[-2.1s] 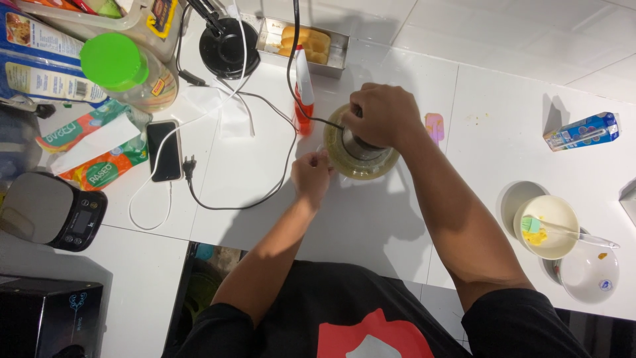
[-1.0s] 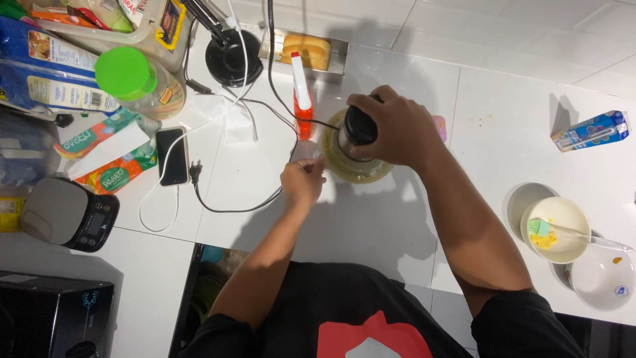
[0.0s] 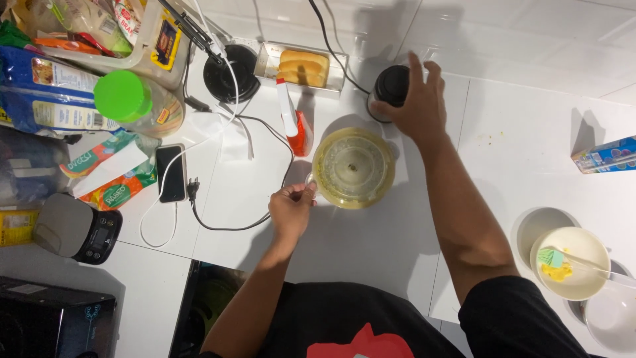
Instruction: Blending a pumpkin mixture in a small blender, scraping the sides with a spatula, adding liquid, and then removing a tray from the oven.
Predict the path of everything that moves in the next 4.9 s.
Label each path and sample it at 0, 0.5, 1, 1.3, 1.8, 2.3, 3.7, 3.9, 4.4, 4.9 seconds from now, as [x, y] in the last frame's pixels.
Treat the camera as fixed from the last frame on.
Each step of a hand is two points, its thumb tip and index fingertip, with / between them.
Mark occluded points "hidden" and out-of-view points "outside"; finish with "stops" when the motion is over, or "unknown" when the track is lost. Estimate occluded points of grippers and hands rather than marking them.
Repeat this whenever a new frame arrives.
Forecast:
clear yellowish chopper lid: [353, 168] [387, 183] [365, 242] stops
blue milk carton with straw: [606, 156] [606, 156] [606, 156] [606, 156] [569, 157] [389, 190] [366, 174] [369, 178] [390, 167] [410, 183]
left hand: [313, 185]/[310, 188] [339, 208]/[330, 213] [332, 247]/[330, 250] [322, 246]/[325, 239] [267, 265]/[267, 259] [236, 269]/[238, 263] [226, 274]/[227, 267] [226, 273]/[227, 267] [230, 270]/[231, 264] [235, 268]/[237, 261]
right hand: [376, 111]/[409, 66] [451, 170]/[428, 178] [449, 227]/[441, 220] [585, 160]/outside [559, 162]/[587, 158] [389, 203]/[396, 170] [372, 189]/[370, 158] [378, 192]/[374, 162] [390, 182]/[404, 150] [410, 197]/[420, 167]

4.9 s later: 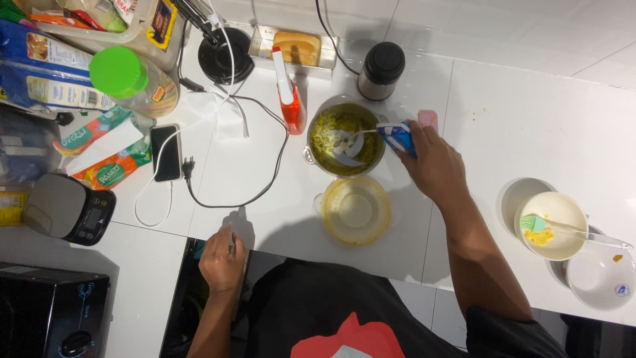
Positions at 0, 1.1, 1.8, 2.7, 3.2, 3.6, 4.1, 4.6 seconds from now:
black and steel chopper motor unit: [381, 71] [381, 71] [381, 71] [381, 71] [374, 70] [360, 97] [341, 133] [344, 129]
clear yellowish chopper lid: [356, 210] [356, 211] [360, 136] [345, 137] [342, 138] stops
blue milk carton with straw: [399, 138] [503, 130] stops
left hand: [231, 233]/[233, 226] [316, 210]/[315, 205] [307, 162]/[313, 161] [308, 158]/[306, 153] [313, 147]/[309, 152] stops
right hand: [399, 152]/[408, 123] [445, 176]/[456, 180] [410, 116]/[406, 102] [382, 128]/[383, 110] [360, 80]/[374, 36] [354, 114]/[352, 51] [340, 158]/[320, 108] [324, 148]/[336, 95]

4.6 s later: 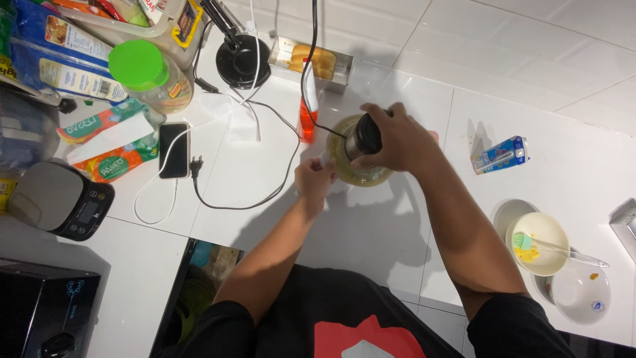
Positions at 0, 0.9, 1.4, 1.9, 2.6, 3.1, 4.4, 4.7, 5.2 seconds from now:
right hand: [352, 155]/[366, 106] [342, 113]/[350, 99] [339, 114]/[348, 97] [339, 114]/[350, 98] [340, 114]/[347, 96] [341, 116]/[345, 97] [342, 117]/[345, 96] [341, 118]/[342, 95] [359, 158]/[368, 100]

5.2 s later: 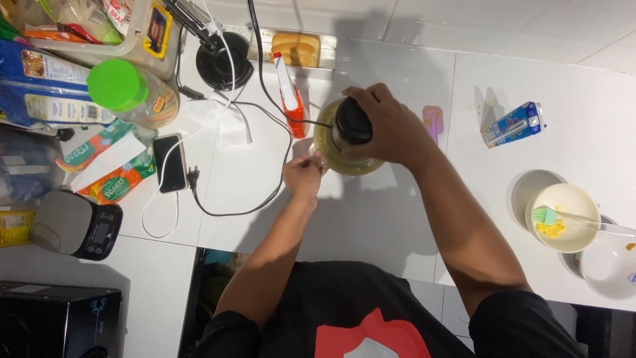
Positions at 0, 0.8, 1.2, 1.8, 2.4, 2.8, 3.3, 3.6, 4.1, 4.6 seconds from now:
black and steel chopper motor unit: [353, 126] [367, 89] [368, 85] [357, 124] [356, 125] [358, 136] stops
clear yellowish chopper lid: [351, 139] [360, 125] [363, 122] [358, 139] [358, 141] stops
left hand: [319, 152]/[318, 153] [312, 129]/[311, 127] [315, 123]/[315, 125] [314, 154]/[313, 154] stops
right hand: [344, 157]/[346, 92] [360, 102]/[361, 46] [359, 98]/[359, 43] [358, 150]/[346, 93] [359, 153]/[351, 100] [323, 98]/[340, 96] [335, 113]/[348, 117] [334, 114]/[344, 116] [340, 113]/[345, 115] [341, 114]/[342, 117]

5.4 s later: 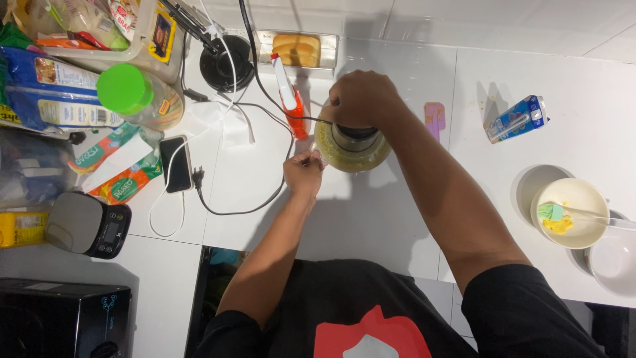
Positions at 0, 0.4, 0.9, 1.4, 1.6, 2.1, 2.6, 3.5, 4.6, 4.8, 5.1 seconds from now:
black and steel chopper motor unit: [355, 131] [352, 131] [353, 130] [352, 131] [351, 130] [352, 130] [352, 130] [352, 130] [370, 70] [381, 49] [426, 9]
clear yellowish chopper lid: [353, 140] [353, 140] [353, 140] [353, 140] [353, 140] [353, 140] [353, 140] [353, 140] [360, 109] [367, 90] [378, 57]
left hand: [316, 153]/[315, 151] [316, 154]/[314, 151] [316, 154]/[314, 151] [316, 153]/[314, 150] [315, 153]/[314, 150] [315, 152]/[314, 150] [316, 153]/[314, 151] [315, 153]/[313, 151] [319, 112]/[318, 113] [324, 96]/[324, 97] [332, 72]/[335, 71]
right hand: [335, 112]/[338, 114] [327, 101]/[341, 104] [325, 102]/[340, 107] [324, 101]/[340, 104] [322, 100]/[339, 105] [321, 100]/[340, 104] [322, 101]/[339, 105] [321, 98]/[337, 103] [365, 76]/[366, 27] [377, 57]/[390, 8] outside

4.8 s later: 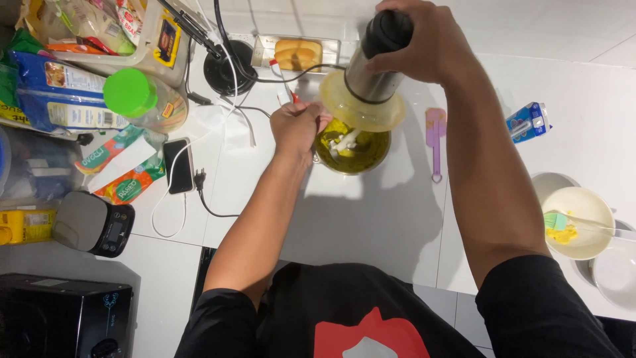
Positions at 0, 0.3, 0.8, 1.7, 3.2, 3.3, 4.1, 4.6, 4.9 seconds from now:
black and steel chopper motor unit: [380, 56] [425, 16] [457, 47] [437, 48] stops
clear yellowish chopper lid: [363, 97] [375, 65] [386, 69] [376, 75] stops
left hand: [321, 102]/[321, 104] [329, 79]/[332, 78] [348, 66]/[347, 67] [303, 152]/[301, 140] [259, 193]/[254, 182] [260, 192]/[256, 181] [286, 179]/[282, 168] [305, 155]/[302, 151] [308, 154]/[311, 151]
right hand: [372, 65]/[386, 16] [426, 4]/outside [447, 40]/[490, 4] [396, 78]/[402, 64] [354, 132]/[356, 131] [353, 132]/[355, 130] [355, 135]/[361, 129] [349, 131]/[358, 133] [346, 135]/[355, 136]

